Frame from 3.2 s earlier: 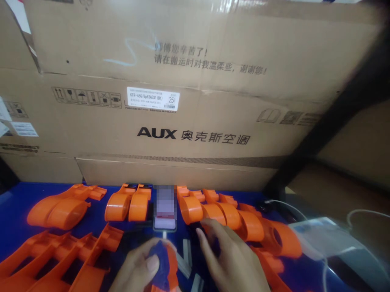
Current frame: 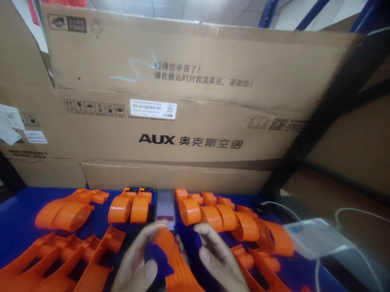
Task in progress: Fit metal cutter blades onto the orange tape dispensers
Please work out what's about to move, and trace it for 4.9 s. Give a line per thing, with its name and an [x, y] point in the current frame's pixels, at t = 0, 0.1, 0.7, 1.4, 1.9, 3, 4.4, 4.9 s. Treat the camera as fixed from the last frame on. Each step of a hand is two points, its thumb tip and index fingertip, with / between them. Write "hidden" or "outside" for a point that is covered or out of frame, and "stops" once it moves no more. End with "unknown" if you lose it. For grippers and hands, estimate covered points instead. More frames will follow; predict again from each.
orange tape dispenser: [175, 264] [178, 262] [175, 258] [161, 252] [168, 239] hidden [91, 223] [91, 223]
small blue side cap: [157, 260] [158, 261] [163, 255] hidden hidden hidden hidden hidden
blue plastic cover: [193, 246] [196, 236] [194, 251] [188, 266] [182, 268] hidden hidden hidden
left hand: [156, 255]/[162, 226] [157, 254]/[154, 218] [162, 254]/[156, 218] [153, 283]/[157, 224] [163, 261]/[152, 247] outside/[171, 232] [87, 200]/[94, 188] [77, 212]/[95, 201]
right hand: [201, 248]/[194, 237] [204, 247]/[198, 230] [185, 258]/[183, 230] [177, 291]/[185, 228] [178, 271]/[176, 243] unknown

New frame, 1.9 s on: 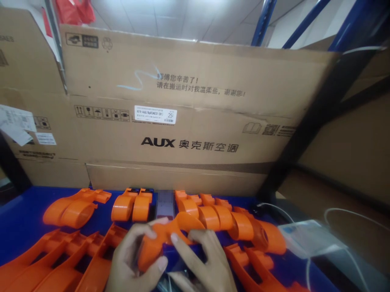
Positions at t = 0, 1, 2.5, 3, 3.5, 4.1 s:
orange tape dispenser: [168, 235] hidden [98, 217] stops
orange tape dispenser: [81, 209] [81, 209] [81, 209] [83, 208] [73, 198] [183, 289]
left hand: [163, 251]/[154, 238] outside/[170, 226] [93, 197]/[99, 187] [83, 209]/[99, 199] [76, 195]/[87, 187] outside

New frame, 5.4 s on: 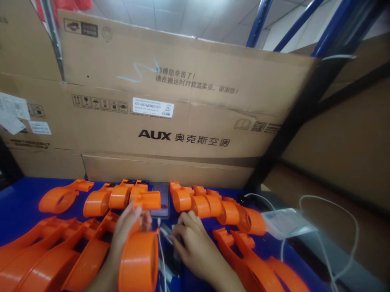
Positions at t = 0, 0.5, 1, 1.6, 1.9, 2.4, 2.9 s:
orange tape dispenser: [141, 242] [145, 242] [156, 244] [159, 246] [160, 243] [160, 243] [149, 243]
metal cutter blade: [167, 235] [172, 215] [187, 206] [181, 209] [177, 205] [173, 203] [155, 194]
left hand: [144, 205]/[142, 207] [147, 208]/[148, 213] [157, 214]/[158, 216] [161, 216]/[163, 216] [162, 216]/[163, 214] [162, 214]/[162, 221] [152, 207]/[150, 219]
right hand: [173, 235]/[175, 241] [178, 216]/[175, 218] [191, 209]/[193, 197] [185, 213]/[185, 207] [187, 212]/[187, 204] [187, 214]/[183, 208] [174, 235]/[173, 234]

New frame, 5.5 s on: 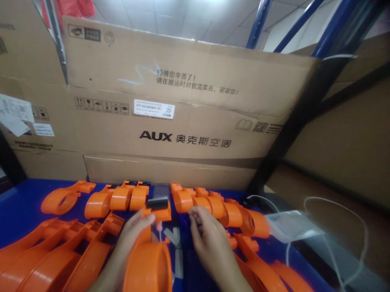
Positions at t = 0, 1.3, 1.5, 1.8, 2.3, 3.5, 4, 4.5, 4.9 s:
orange tape dispenser: [151, 247] [162, 255] [163, 257] [166, 259] [166, 259] [152, 263] [134, 247] [149, 257] [168, 258]
metal cutter blade: [158, 199] [164, 213] [166, 216] [168, 219] [168, 219] hidden hidden hidden hidden
black roller: [158, 205] [163, 222] [165, 225] [168, 229] [168, 228] hidden hidden hidden hidden
small blue side cap: hidden [181, 236] [182, 234] [183, 236] [182, 234] [151, 220] [119, 205] [132, 222] [155, 236]
left hand: [156, 209]/[159, 218] [168, 227]/[167, 217] [171, 230]/[169, 220] [172, 234]/[170, 224] [171, 233]/[168, 218] [154, 218]/[165, 206] [119, 200]/[147, 196] [142, 220]/[156, 205] [160, 234]/[166, 215]
right hand: [192, 216]/[187, 219] [186, 239]/[185, 242] [187, 240]/[189, 253] [187, 243]/[191, 257] [184, 241]/[188, 253] [180, 224]/[175, 229] [145, 278]/[151, 283] [186, 219]/[195, 238] [187, 218]/[195, 234]

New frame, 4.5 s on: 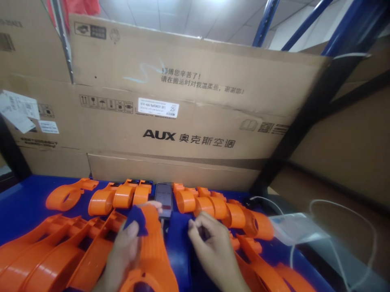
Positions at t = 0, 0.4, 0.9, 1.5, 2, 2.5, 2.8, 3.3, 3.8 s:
orange tape dispenser: [152, 255] [172, 258] [168, 253] [177, 238] [174, 237] [172, 233] [169, 213] stops
small blue side cap: [135, 221] [159, 235] [151, 223] [160, 225] [161, 225] [160, 231] hidden hidden hidden
blue plastic cover: hidden hidden [178, 222] [187, 218] [185, 220] [188, 225] [183, 231] [183, 235] [187, 235]
left hand: [146, 218]/[160, 204] [164, 233]/[169, 215] [155, 220]/[166, 208] [165, 223]/[161, 200] [167, 225]/[162, 200] [163, 231]/[160, 197] [162, 222]/[158, 196] [165, 227]/[156, 207] [168, 233]/[158, 196]
right hand: [189, 219]/[198, 238] [191, 218]/[199, 235] [185, 224]/[183, 229] [190, 226]/[189, 212] [186, 227]/[186, 214] [183, 237]/[189, 208] [177, 239]/[185, 210] [175, 242]/[185, 213] [178, 244]/[191, 211]

